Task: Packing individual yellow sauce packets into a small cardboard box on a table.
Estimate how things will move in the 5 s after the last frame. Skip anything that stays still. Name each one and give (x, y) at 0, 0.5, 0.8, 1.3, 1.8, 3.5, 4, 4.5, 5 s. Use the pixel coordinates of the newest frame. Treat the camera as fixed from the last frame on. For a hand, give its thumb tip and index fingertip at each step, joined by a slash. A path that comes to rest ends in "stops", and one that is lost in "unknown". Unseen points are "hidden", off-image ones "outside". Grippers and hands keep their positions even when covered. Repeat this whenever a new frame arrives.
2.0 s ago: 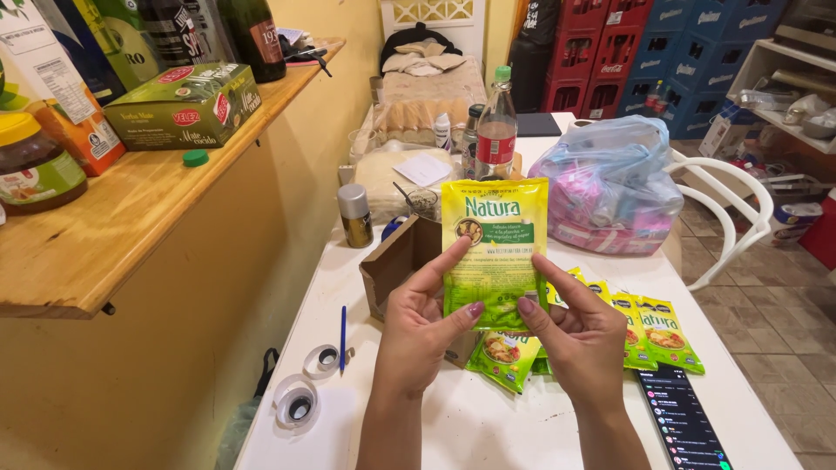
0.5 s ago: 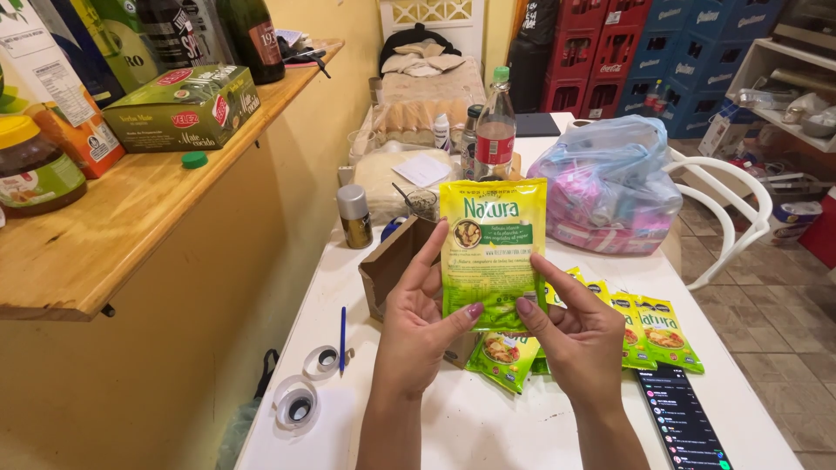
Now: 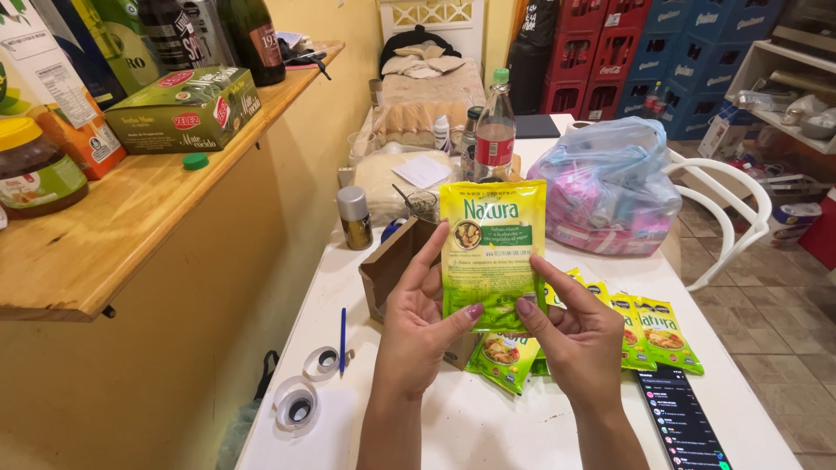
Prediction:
small open cardboard box: (397, 269) (397, 269) (397, 269) (427, 296) (422, 334) hidden hidden hidden (467, 431)
yellow Natura sauce packet: (492, 256) (555, 326) (553, 335) (491, 302) (445, 287) hidden hidden hidden hidden
yellow Natura sauce packet: (504, 356) (504, 356) (504, 356) (504, 356) (504, 356) (504, 356) (504, 356) (433, 322) (367, 290)
left hand: (483, 308)/(445, 226) (505, 323)/(514, 267) (430, 273)/(432, 250) (370, 302)/(379, 275) (380, 370)/(381, 321) (442, 454)/(433, 404) (484, 419)/(464, 377) (440, 333)/(437, 328) (344, 265)/(339, 282)
right hand: (520, 306)/(538, 257) (585, 316)/(609, 246) (574, 308)/(583, 306) (506, 274)/(516, 276) (434, 262)/(447, 265) unknown

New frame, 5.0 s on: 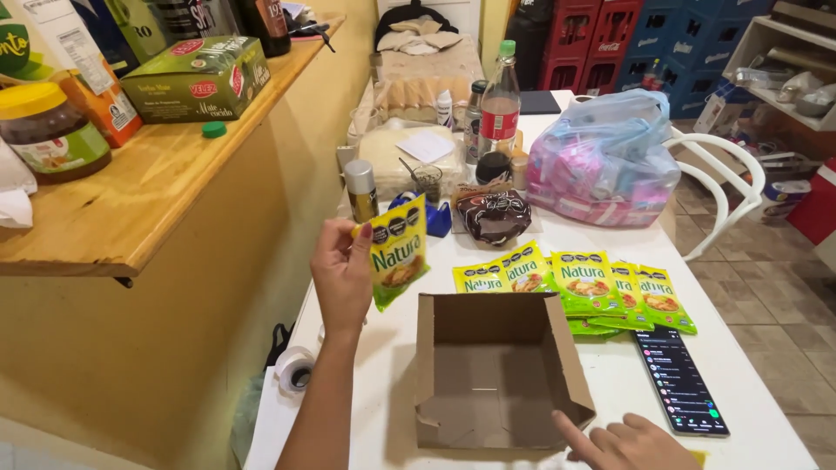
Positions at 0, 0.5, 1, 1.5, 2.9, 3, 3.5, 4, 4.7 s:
small open cardboard box: (496, 372) (483, 357) stops
yellow Natura sauce packet: hidden (606, 445) (520, 373) (466, 400) (467, 375) (467, 365) (470, 363) (465, 330) (466, 331)
yellow Natura sauce packet: (397, 251) (465, 309) (454, 336) (461, 325) (466, 321) (467, 320) hidden hidden hidden
left hand: (373, 229)/(367, 246) (464, 287)/(449, 299) (448, 303)/(444, 301) (439, 305)/(439, 298) (440, 304)/(458, 307) (440, 304)/(458, 306) (449, 320)/(459, 307) (443, 313)/(450, 285) (456, 308)/(456, 296)
right hand: (575, 461)/(561, 416) (554, 386)/(558, 338) (446, 317)/(463, 294) (463, 379)/(470, 340) (468, 420)/(467, 414) (476, 395)/(470, 394) (472, 348)/(468, 333) (478, 281)/(478, 269) (524, 250)/(529, 240)

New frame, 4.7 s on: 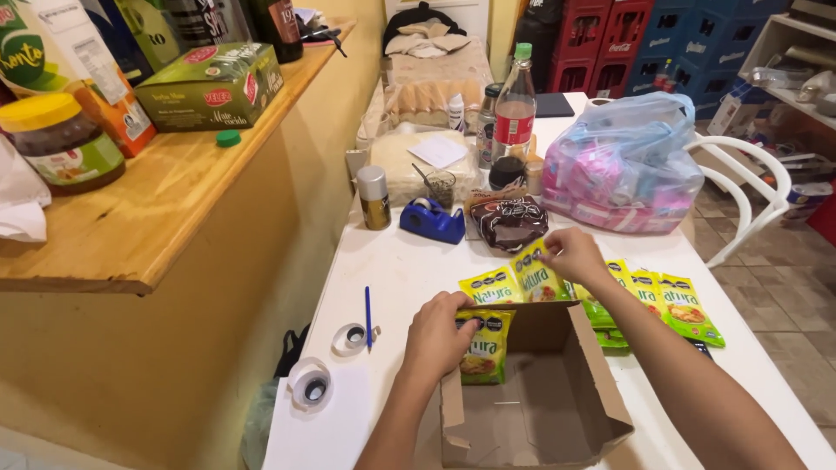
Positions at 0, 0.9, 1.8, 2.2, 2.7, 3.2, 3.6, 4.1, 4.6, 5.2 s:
yellow Natura sauce packet: (485, 346) (485, 326) hidden hidden hidden hidden hidden hidden hidden hidden
yellow Natura sauce packet: (538, 274) (488, 379) (485, 363) (485, 363) (483, 366) (479, 364) (483, 336) hidden hidden hidden
yellow Natura sauce packet: (611, 290) (611, 290) (611, 290) (605, 288) (598, 295) (575, 231) (494, 377) (494, 377) (492, 391) (486, 380)
left hand: (474, 323)/(473, 309) (489, 337)/(475, 302) (456, 343)/(464, 308) (453, 338)/(464, 311) (449, 337)/(463, 308) (462, 340)/(463, 308) (466, 311)/(463, 299) (492, 319)/(474, 310) (491, 337)/(477, 313) (501, 384)/(476, 322)
right hand: (541, 259)/(546, 248) (507, 362)/(502, 341) (547, 257)/(554, 249) (589, 285)/(613, 244) (577, 289)/(610, 265) (592, 238)/(590, 227) (512, 358)/(517, 361) (511, 365)/(517, 377) (486, 449)/(544, 363) (466, 420)/(496, 367)

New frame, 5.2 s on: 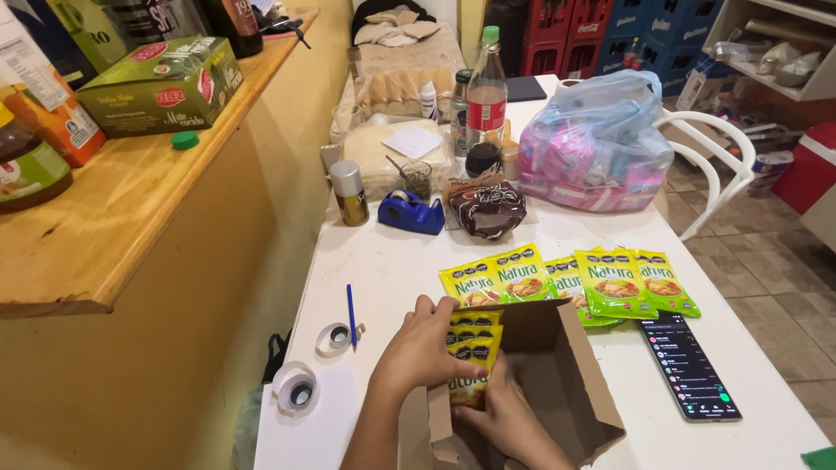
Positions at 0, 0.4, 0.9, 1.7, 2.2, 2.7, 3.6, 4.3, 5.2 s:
yellow Natura sauce packet: (470, 369) (471, 372) (473, 376) (471, 375) (475, 347) hidden hidden hidden hidden
yellow Natura sauce packet: (521, 274) (521, 274) (519, 276) (547, 333) (477, 402) (474, 387) (483, 386) stops
left hand: (484, 372)/(457, 312) (455, 366)/(450, 317) (450, 357)/(449, 315) (464, 343)/(450, 316) (458, 307)/(446, 326) (477, 325)/(452, 320) (452, 373)/(466, 303) stops
right hand: (454, 410)/(480, 355) (458, 434)/(500, 349) (521, 257)/(548, 235) (582, 265)/(586, 278) (498, 367)/(496, 367) (462, 421)/(502, 331) (622, 411)/(667, 400) (683, 333)/(662, 316) (515, 287)/(527, 256)

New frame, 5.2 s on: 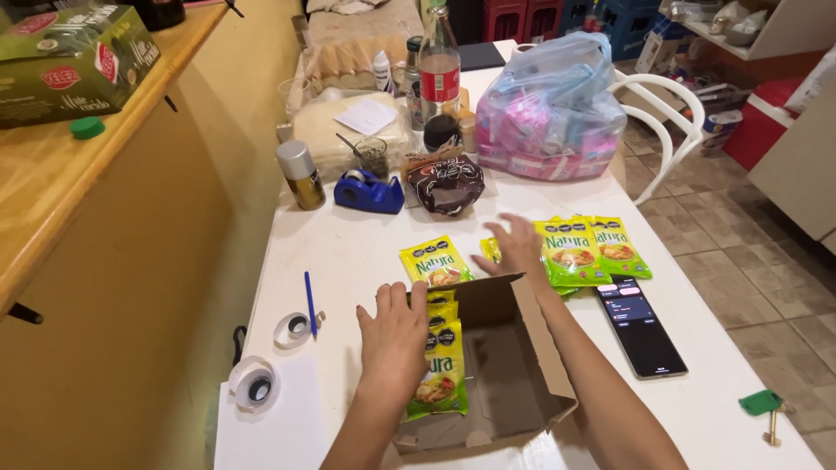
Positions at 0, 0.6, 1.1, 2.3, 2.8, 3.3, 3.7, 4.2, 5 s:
yellow Natura sauce packet: (439, 369) (439, 369) (438, 371) (430, 337) hidden hidden hidden hidden hidden
yellow Natura sauce packet: (571, 251) (577, 253) (559, 260) (423, 397) (428, 362) (438, 380) (432, 384) (424, 384) (422, 338)
yellow Natura sauce packet: (511, 259) (511, 259) (511, 259) (511, 259) (511, 259) (511, 259) (511, 259) (500, 250) (441, 388)
left hand: (410, 356)/(422, 289) (409, 355)/(418, 287) (406, 358)/(417, 288) (405, 272)/(405, 302) (424, 365)/(424, 278) (407, 354)/(426, 277) (398, 359)/(425, 279) (396, 364)/(423, 281) (404, 335)/(426, 277)
right hand: (474, 262)/(484, 230) (511, 249)/(563, 230) (559, 249)/(600, 219) (428, 427)/(454, 324) (426, 402)/(451, 317) (475, 417)/(465, 339) (528, 273)/(560, 244) (518, 268)/(542, 249) (435, 399)/(455, 354)

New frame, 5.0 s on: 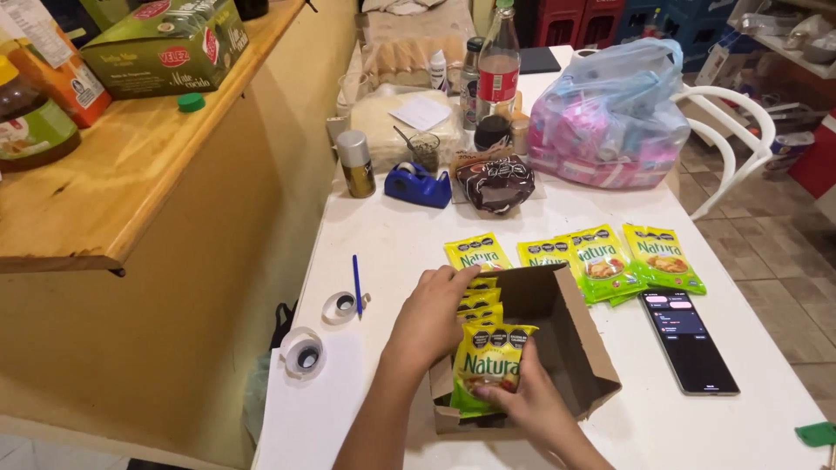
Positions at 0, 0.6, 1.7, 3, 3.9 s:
yellow Natura sauce packet: (492, 368) (484, 383) (479, 382) (477, 327) hidden
yellow Natura sauce packet: (602, 262) (602, 262) (600, 264) (486, 376) (485, 394)
left hand: (453, 319)/(477, 267) (459, 319)/(477, 271) (460, 367)/(476, 271) (453, 304)/(474, 274) (478, 294)/(466, 282)
right hand: (477, 384)/(498, 345) (470, 418)/(508, 363) (591, 268)/(617, 259) (485, 398)/(519, 351) (577, 314)/(575, 319)

